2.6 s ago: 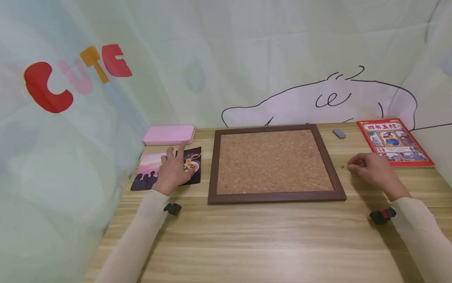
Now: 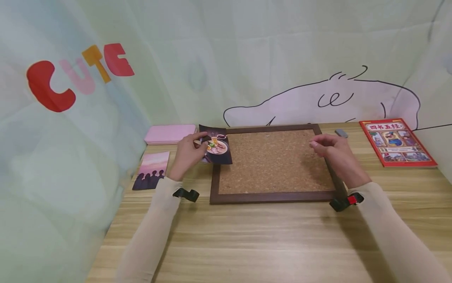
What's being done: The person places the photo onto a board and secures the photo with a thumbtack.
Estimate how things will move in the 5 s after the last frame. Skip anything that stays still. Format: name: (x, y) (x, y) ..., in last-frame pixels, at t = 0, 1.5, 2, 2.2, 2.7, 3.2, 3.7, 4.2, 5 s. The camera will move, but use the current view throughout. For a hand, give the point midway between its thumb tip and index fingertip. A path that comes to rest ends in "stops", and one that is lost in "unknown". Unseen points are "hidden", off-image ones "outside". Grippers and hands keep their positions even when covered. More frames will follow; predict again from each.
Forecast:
ramen bowl photo: (215, 145) (236, 153) (238, 153) (239, 153) (240, 156) stops
small metal thumbtack: (311, 143) (273, 137) (264, 135) (259, 136) (254, 137) (253, 137) (249, 139) (246, 141) (242, 144)
left hand: (199, 138) (222, 144) (224, 145) (225, 145) (226, 150) (226, 153) stops
right hand: (300, 142) (264, 137) (255, 135) (251, 135) (246, 136) (245, 137) (241, 139) (238, 141) (234, 145)

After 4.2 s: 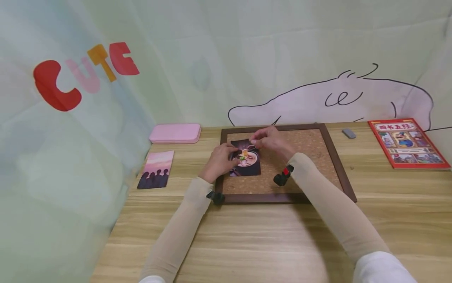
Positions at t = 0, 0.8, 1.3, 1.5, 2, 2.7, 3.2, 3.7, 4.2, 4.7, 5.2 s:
left hand: (230, 155) (231, 155) (231, 155) (231, 155) (231, 155) (231, 155) (231, 155) (231, 155) (230, 154) (226, 150) (217, 145)
right hand: (242, 141) (239, 144) (237, 145) (237, 146) (237, 145) (237, 143) (238, 143) (238, 144) (240, 140) (255, 138) (276, 142)

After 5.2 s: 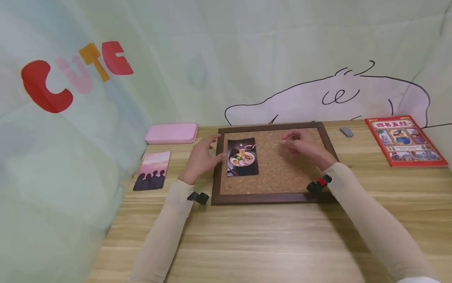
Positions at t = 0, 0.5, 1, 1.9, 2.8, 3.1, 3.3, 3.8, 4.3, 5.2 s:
pink sunset silhouette photo: (152, 171) (152, 171) (152, 171) (157, 170) (156, 169) (157, 169) (157, 169) (158, 170) (164, 167) (177, 155)
small metal thumbtack: (350, 166) (350, 166) (350, 166) (350, 166) (350, 166) (349, 166) (349, 166) (349, 166) (348, 161) (348, 152)
left hand: (213, 144) (185, 143) (167, 148) (152, 161) (152, 167) (153, 168) (152, 168) (148, 167) (147, 163) (159, 149)
right hand: (273, 142) (291, 141) (305, 145) (330, 151) (339, 164) (338, 165) (337, 165) (338, 165) (337, 160) (337, 151)

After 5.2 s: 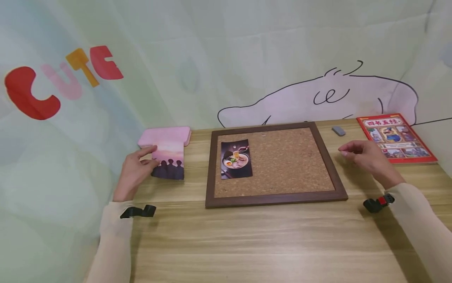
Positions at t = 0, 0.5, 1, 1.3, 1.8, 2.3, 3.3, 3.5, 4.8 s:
pink sunset silhouette photo: (168, 160) (182, 151) (198, 151) (205, 150) (218, 150) (231, 146) (263, 145) (269, 146) (294, 152)
small metal thumbtack: (340, 151) (336, 145) (332, 143) (329, 143) stops
left hand: (151, 153) (164, 146) (180, 145) (187, 145) (199, 146) (212, 142) (245, 143) (250, 143) (275, 150)
right hand: (330, 151) (325, 145) (321, 143) (319, 142) stops

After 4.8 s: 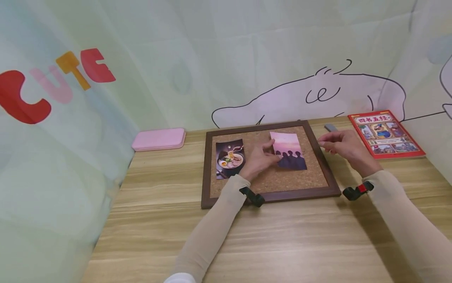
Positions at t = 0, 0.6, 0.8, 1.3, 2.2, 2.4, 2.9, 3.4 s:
small metal thumbtack: (319, 141) (318, 142) (315, 141) (302, 139) (289, 140) stops
left hand: (269, 149) (273, 150) (274, 151) (275, 151) (276, 156) stops
right hand: (309, 142) (308, 142) (305, 141) (293, 138) (280, 140) stops

